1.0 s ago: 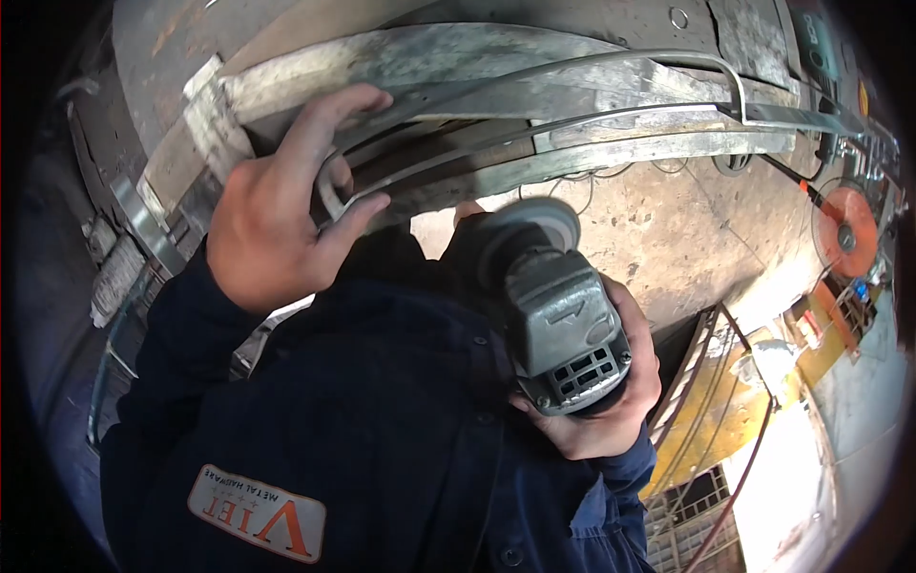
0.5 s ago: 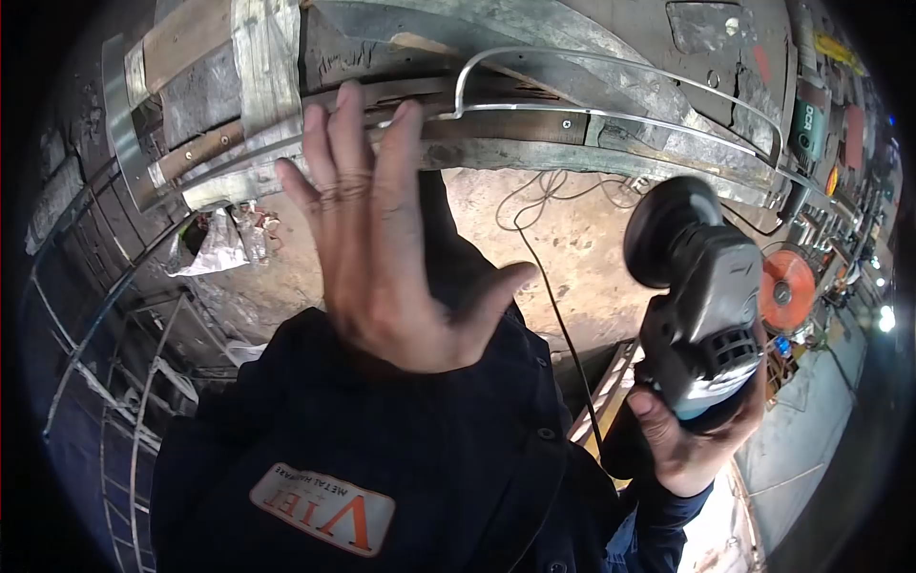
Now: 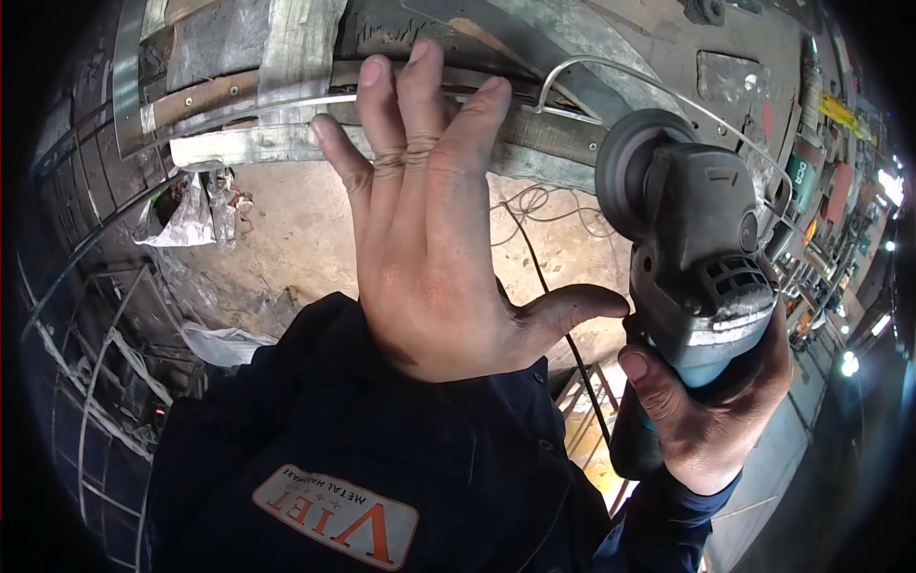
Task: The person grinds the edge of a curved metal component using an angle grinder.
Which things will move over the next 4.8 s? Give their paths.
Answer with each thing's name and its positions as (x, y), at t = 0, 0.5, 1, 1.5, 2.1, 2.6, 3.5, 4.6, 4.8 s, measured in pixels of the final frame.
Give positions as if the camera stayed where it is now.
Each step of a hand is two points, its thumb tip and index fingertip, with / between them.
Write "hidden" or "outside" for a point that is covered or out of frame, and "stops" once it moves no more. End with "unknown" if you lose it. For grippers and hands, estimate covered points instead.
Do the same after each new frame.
grey and teal angle grinder: (694, 258) (676, 222) (665, 213) (664, 251) (657, 228) (663, 247) (647, 217) (660, 239) (653, 212)
left hand: (612, 306)/(479, 85) (613, 288)/(476, 87) (560, 275)/(461, 93) (544, 291)/(461, 100) (598, 289)/(471, 92) (601, 299)/(473, 91) unknown
right hand: (637, 363)/(726, 252) (618, 343)/(714, 215) (598, 351)/(740, 186) (587, 372)/(714, 226) (584, 353)/(708, 203) (585, 361)/(708, 229) (570, 354)/(711, 191) (580, 359)/(714, 222) (571, 340)/(710, 193)

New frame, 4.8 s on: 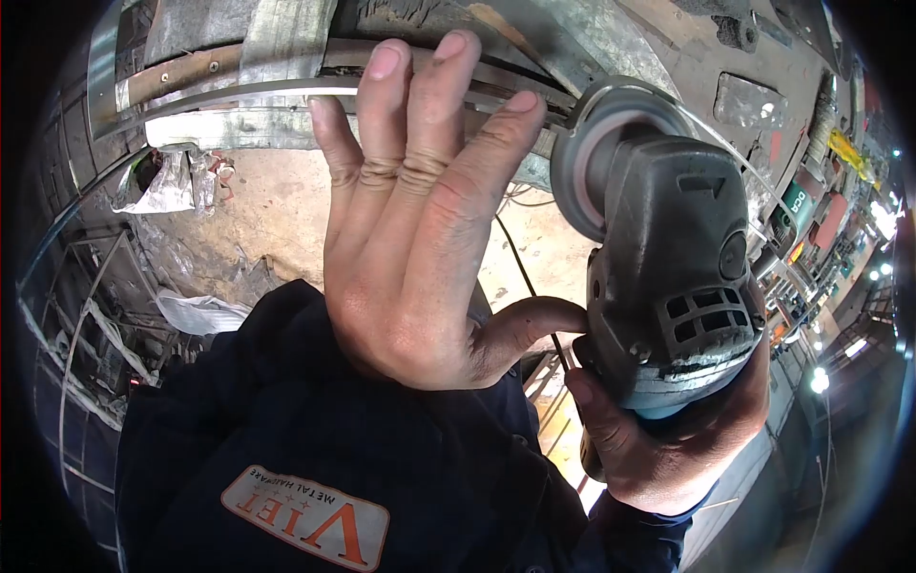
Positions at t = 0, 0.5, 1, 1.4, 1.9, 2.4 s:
grey and teal angle grinder: (670, 265) (676, 280) (671, 309) (680, 313) (668, 268) (672, 307)
left hand: (588, 330)/(490, 105) (598, 338)/(503, 101) (598, 344)/(502, 91) (609, 346)/(504, 80) (550, 319)/(488, 104) (604, 335)/(508, 82)
right hand: (568, 384)/(728, 249) (586, 388)/(717, 269) (577, 411)/(708, 310) (585, 414)/(724, 302) (570, 386)/(717, 255) (578, 411)/(715, 306)

